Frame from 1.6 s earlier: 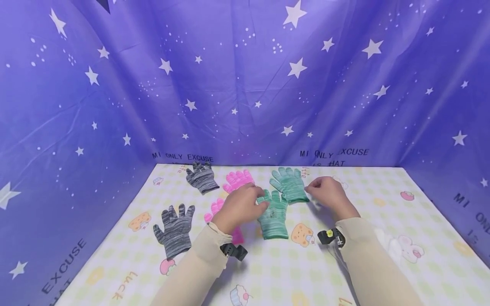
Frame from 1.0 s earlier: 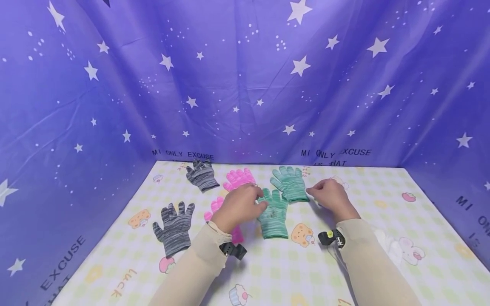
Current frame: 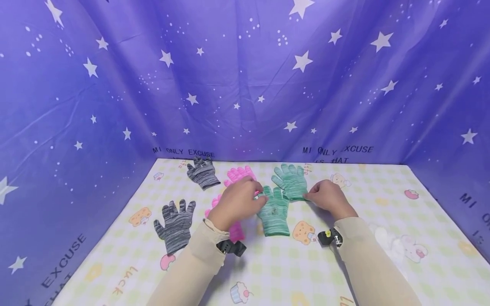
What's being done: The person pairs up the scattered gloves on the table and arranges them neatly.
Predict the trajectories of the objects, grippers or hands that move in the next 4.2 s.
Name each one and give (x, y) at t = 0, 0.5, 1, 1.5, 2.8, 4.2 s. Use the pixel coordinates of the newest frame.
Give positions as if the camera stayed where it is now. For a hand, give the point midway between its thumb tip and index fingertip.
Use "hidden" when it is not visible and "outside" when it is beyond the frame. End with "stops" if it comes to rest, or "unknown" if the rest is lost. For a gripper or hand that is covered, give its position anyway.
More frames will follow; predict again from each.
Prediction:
green knit glove: (292, 182) (296, 187) (294, 187) (296, 187) (301, 186) (301, 186)
left hand: (272, 195) (271, 197) (268, 207) (265, 205) (260, 198) (260, 196)
right hand: (315, 198) (321, 201) (314, 191) (313, 191) (301, 205) (297, 205)

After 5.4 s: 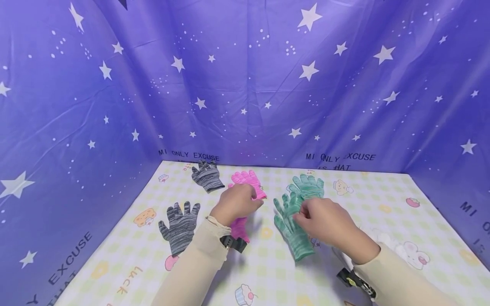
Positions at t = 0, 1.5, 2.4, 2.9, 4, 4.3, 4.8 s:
green knit glove: (293, 226) (300, 259) stops
left hand: (266, 201) (288, 227) (285, 248) (284, 249) (286, 249) (284, 250) (284, 242)
right hand: (308, 221) (322, 259) (326, 265) (326, 263) (322, 239) (324, 219) (328, 203)

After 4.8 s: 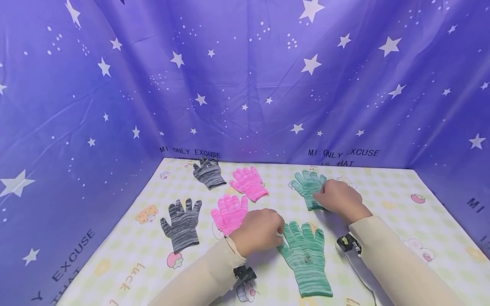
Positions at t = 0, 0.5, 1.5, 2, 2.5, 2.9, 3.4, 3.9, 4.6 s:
green knit glove: (311, 189) (312, 189) (312, 189) (310, 190) (310, 189) (309, 188) (309, 191) (309, 203) (307, 222)
left hand: (286, 239) (282, 229) (279, 224) (281, 218) (283, 218) (286, 221) (288, 227) (290, 231) (289, 239)
right hand: (330, 200) (331, 192) (327, 193) (325, 193) (325, 190) (325, 190) (324, 194) (325, 205) (322, 223)

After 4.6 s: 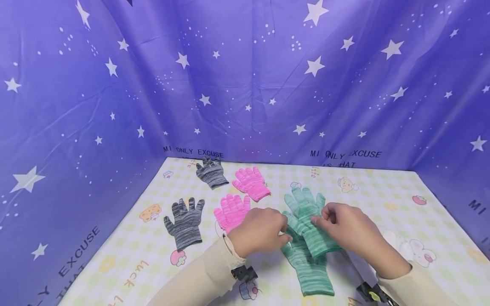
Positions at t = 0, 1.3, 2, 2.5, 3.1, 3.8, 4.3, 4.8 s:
green knit glove: (309, 221) (304, 245) (306, 245) (306, 244) (308, 252) stops
left hand: (291, 238) (284, 219) (288, 230) (285, 238) (285, 242) (287, 244) stops
right hand: (325, 223) (319, 245) (320, 247) (321, 246) (322, 254) (325, 254) (329, 256) (328, 258)

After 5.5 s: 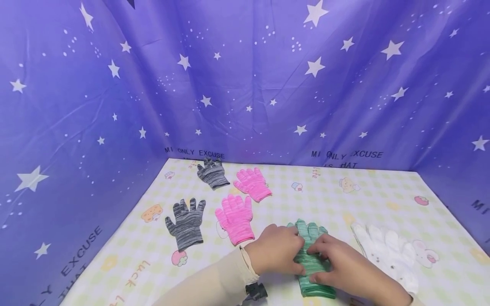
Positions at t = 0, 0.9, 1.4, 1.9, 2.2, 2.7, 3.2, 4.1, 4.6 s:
left hand: (307, 266) (309, 264) (309, 264) (310, 265) (311, 265) (313, 268) (315, 275) (313, 278) (308, 266)
right hand: (313, 267) (316, 261) (316, 266) (316, 271) (316, 271) (316, 273) (316, 275) (317, 277) (314, 272)

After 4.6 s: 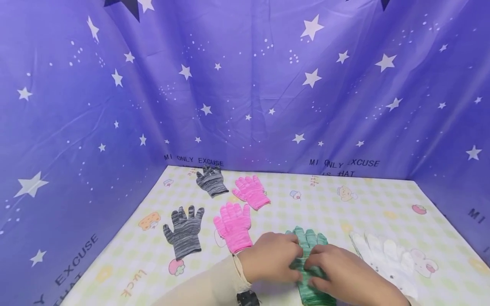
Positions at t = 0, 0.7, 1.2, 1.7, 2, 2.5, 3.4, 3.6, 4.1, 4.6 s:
left hand: (306, 275) (272, 238) (250, 218) (242, 214) (238, 213) (231, 217) (227, 216) (229, 212) stops
right hand: (313, 282) (294, 241) (279, 223) (272, 207) (271, 203) (270, 202) (257, 226) (256, 227) (255, 222) (254, 219)

